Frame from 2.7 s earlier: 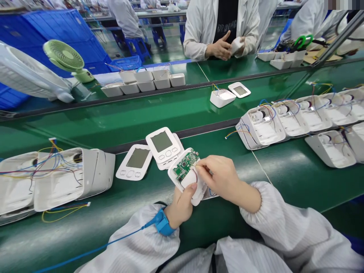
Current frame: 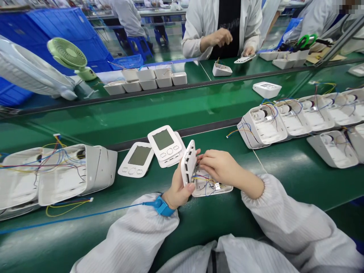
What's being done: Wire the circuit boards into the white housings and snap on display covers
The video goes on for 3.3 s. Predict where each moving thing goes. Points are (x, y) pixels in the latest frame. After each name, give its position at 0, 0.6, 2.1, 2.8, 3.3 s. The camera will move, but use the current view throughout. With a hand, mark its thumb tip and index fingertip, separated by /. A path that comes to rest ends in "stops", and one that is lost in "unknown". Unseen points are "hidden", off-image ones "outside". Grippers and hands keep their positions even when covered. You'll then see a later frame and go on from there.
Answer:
white display cover with green circuit board: (189, 163) (192, 164) (196, 164) (214, 177) (216, 179)
left hand: (194, 185)/(195, 154) (196, 184)/(198, 154) (202, 185)/(198, 154) (211, 197)/(220, 166) (219, 211)/(217, 162)
right hand: (200, 166)/(198, 167) (200, 166)/(200, 166) (207, 173)/(206, 173) (217, 167)/(213, 167) (202, 157)/(201, 153)

